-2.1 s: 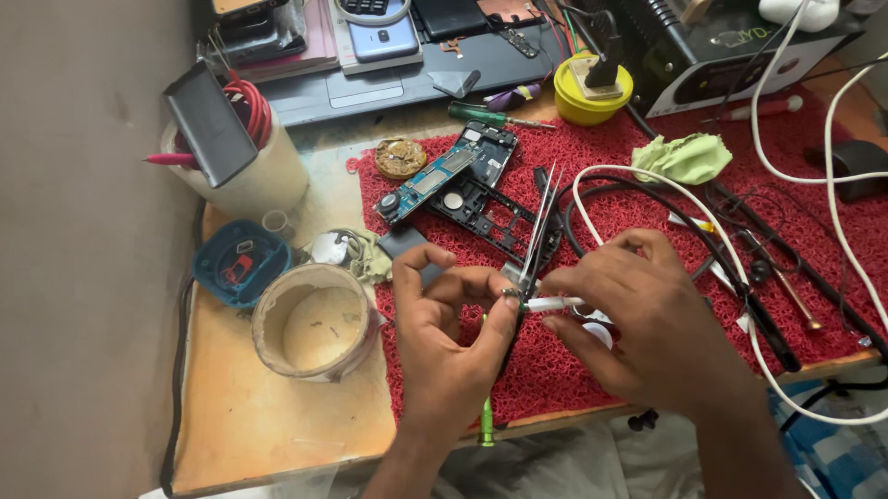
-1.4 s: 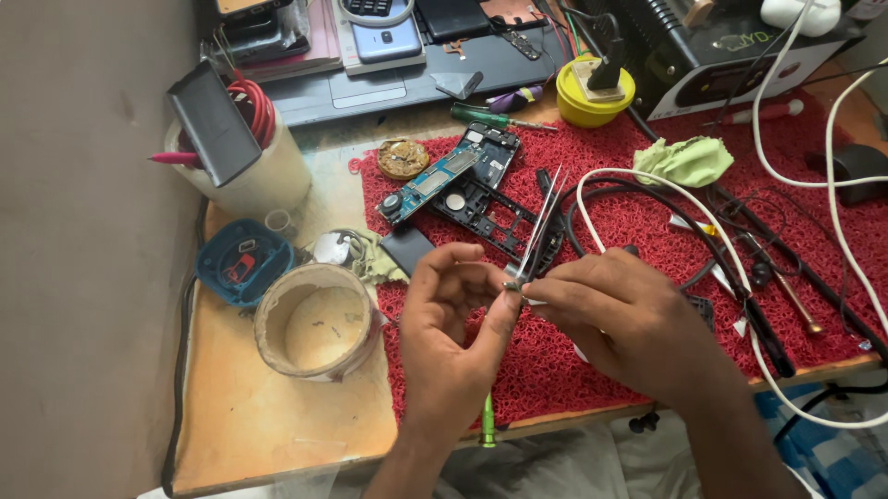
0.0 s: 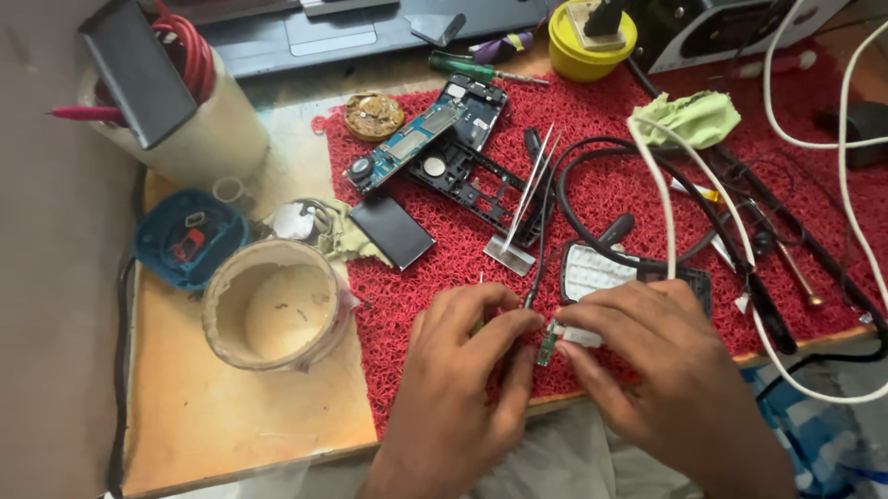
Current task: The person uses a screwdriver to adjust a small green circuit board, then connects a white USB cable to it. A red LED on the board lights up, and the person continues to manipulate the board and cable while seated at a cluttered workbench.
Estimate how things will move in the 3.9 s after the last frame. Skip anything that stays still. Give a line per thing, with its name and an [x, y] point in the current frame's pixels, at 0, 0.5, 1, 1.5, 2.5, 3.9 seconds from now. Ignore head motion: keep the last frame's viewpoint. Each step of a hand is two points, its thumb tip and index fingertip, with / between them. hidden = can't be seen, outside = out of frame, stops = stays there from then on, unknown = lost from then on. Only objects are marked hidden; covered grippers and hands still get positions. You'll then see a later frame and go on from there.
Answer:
small green circuit board: [548, 344] [552, 345] [550, 332] [534, 301] [516, 290] [506, 287]
white USB cable: [581, 337] [583, 320] [582, 310] [615, 174] [602, 190] [613, 197]
left hand: [531, 354]/[534, 319] [552, 316]/[540, 314] [549, 315]/[542, 307] [525, 331]/[517, 287] [510, 297]/[506, 281] [501, 291]/[470, 247]
right hand: [562, 356]/[562, 311] [574, 341]/[568, 299] [564, 333]/[562, 288] [552, 313]/[560, 303] [534, 311]/[549, 307] [551, 329]/[523, 296]

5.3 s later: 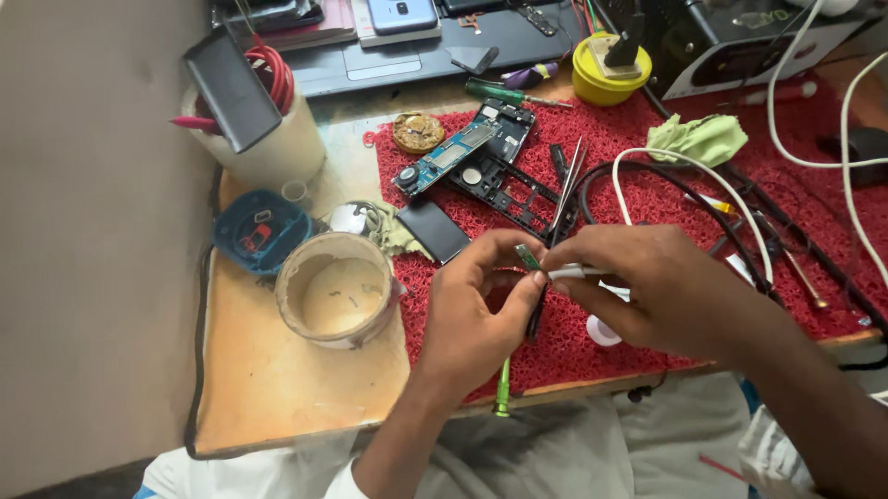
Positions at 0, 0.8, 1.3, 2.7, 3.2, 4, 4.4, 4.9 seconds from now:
small green circuit board: [529, 259] [561, 291] [556, 306] [538, 258] [556, 267] [595, 271] [643, 280] [646, 286]
white USB cable: [568, 273] [587, 289] [584, 284] [616, 280] [628, 267] [655, 241] [677, 267] [669, 274]
left hand: [541, 277]/[539, 250] [557, 305]/[562, 293] [540, 311]/[564, 266] [539, 269]/[522, 232] [555, 277]/[547, 237] [585, 285]/[587, 268] [636, 288]/[636, 273] [635, 293]/[637, 279]
right hand: [561, 294]/[548, 268] [574, 302]/[568, 282] [570, 293]/[570, 288] [561, 285]/[560, 246] [574, 267]/[569, 229] [680, 250]/[661, 223] [689, 276]/[685, 250] [684, 280]/[687, 265]

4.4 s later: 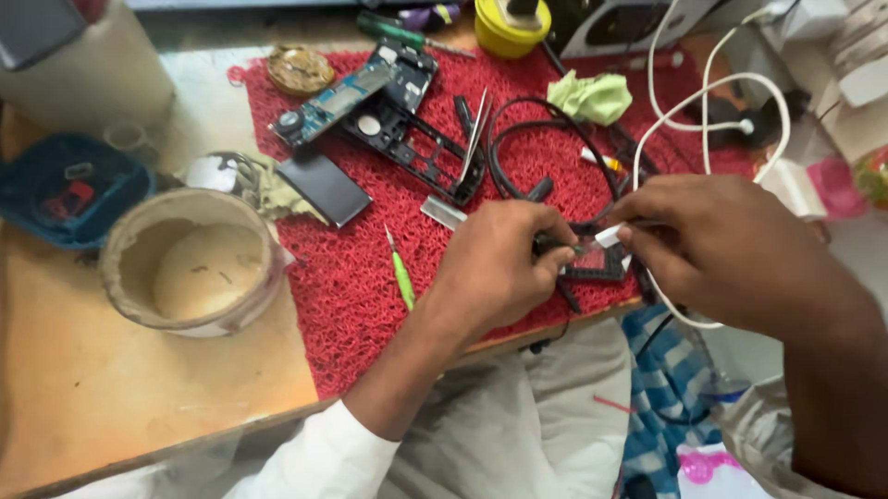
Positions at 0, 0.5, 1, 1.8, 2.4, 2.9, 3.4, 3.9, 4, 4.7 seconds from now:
white USB cable: [609, 236] [601, 243] [589, 245] [594, 224] [586, 228] [596, 224] [600, 222] [607, 221] stops
left hand: [570, 258]/[570, 242] [568, 263]/[569, 249] [567, 261]/[566, 251] [573, 247]/[570, 241] [571, 247]/[566, 244] [551, 253]/[562, 215] [556, 243]/[550, 189] [560, 244]/[550, 185] [562, 247]/[554, 183] [561, 245]/[557, 189]
right hand: [621, 245]/[617, 219] [616, 249]/[618, 234] [601, 251]/[607, 238] [588, 255]/[602, 193] [584, 258]/[584, 209] [592, 254]/[603, 202] [593, 252]/[602, 200] [589, 243]/[602, 212] stops

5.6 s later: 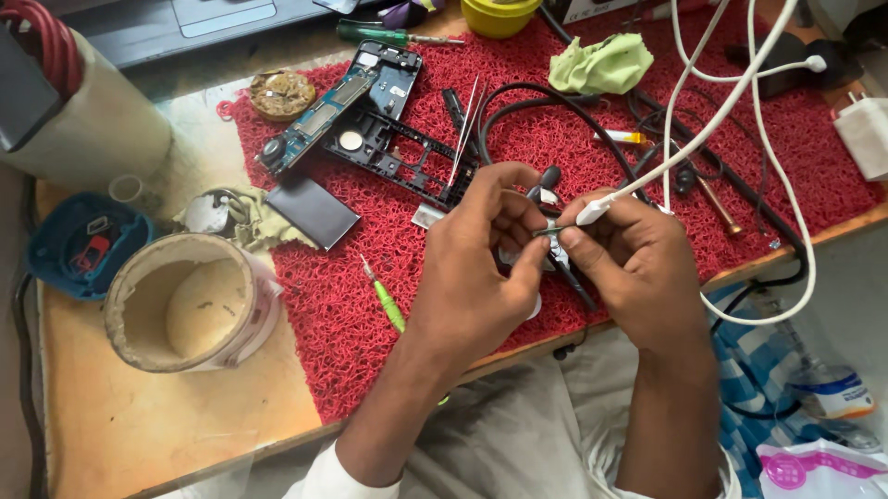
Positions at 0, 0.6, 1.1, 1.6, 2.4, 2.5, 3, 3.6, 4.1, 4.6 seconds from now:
left hand: [545, 245]/[535, 176] [542, 246]/[530, 177] [541, 244]/[532, 175] [547, 244]/[538, 187] [544, 244]/[523, 180] [542, 245]/[526, 179] [543, 240]/[521, 193] [544, 247]/[525, 193] [541, 246]/[524, 194] [540, 247]/[530, 203]

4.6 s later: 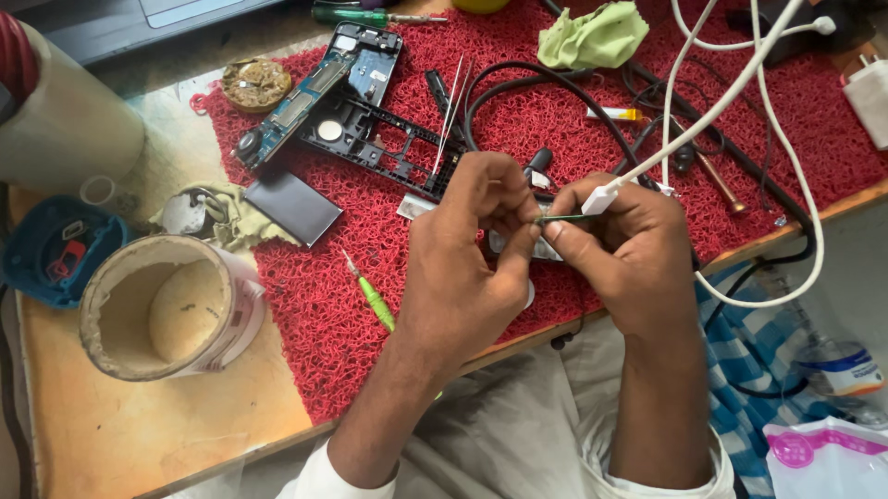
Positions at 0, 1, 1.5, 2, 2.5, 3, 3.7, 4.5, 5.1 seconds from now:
small green circuit board: [559, 218] [579, 320] [517, 209] [529, 190] [538, 196] [537, 189] [540, 190] [535, 189] [545, 191]
white USB cable: [599, 201] [715, 178] [589, 221] [588, 201] [589, 189] [561, 165] [563, 163] [550, 157] [561, 166]
left hand: [529, 229]/[516, 183] [531, 301]/[527, 296] [503, 180]/[490, 165] [493, 181]/[481, 144] [509, 197]/[496, 153] [511, 203]/[504, 171] [512, 209]/[506, 185] [518, 220]/[511, 198] [518, 216]/[511, 194]
right hand: [554, 233]/[556, 216] [633, 353]/[600, 315] [533, 239]/[531, 213] [536, 216]/[538, 196] [536, 218]/[530, 196] [571, 196]/[553, 172] [571, 186]/[552, 178] [557, 192]/[554, 160] [568, 191]/[563, 174]

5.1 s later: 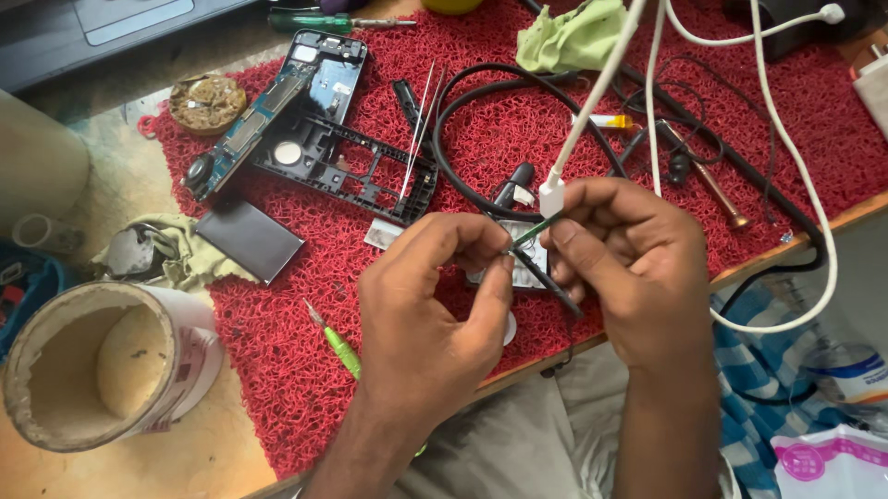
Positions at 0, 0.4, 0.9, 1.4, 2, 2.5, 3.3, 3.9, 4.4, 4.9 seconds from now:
small green circuit board: [534, 231] [534, 237] [536, 235] [549, 238] [543, 242] [550, 273] [573, 289] [574, 287] [568, 282] [548, 261]
white USB cable: [551, 198] [561, 207] [565, 203] [585, 213] [589, 219] [605, 257] [631, 279] [629, 277] [621, 269] [598, 251]
left hand: [504, 264]/[495, 241] [501, 261]/[491, 239] [500, 266]/[498, 244] [526, 312]/[538, 274] [526, 256]/[498, 204] [526, 254]/[507, 233] [535, 253]/[517, 230] [523, 256]/[519, 231] [537, 256]/[523, 230] [543, 267]/[524, 233]
right hand: [560, 227]/[554, 207] [566, 229]/[553, 221] [560, 229]/[557, 218] [618, 222]/[581, 203] [620, 219]/[611, 191] [638, 261]/[623, 226] [659, 289]/[631, 269] [654, 283]/[633, 266] [652, 273]/[639, 244] [626, 258]/[606, 224]

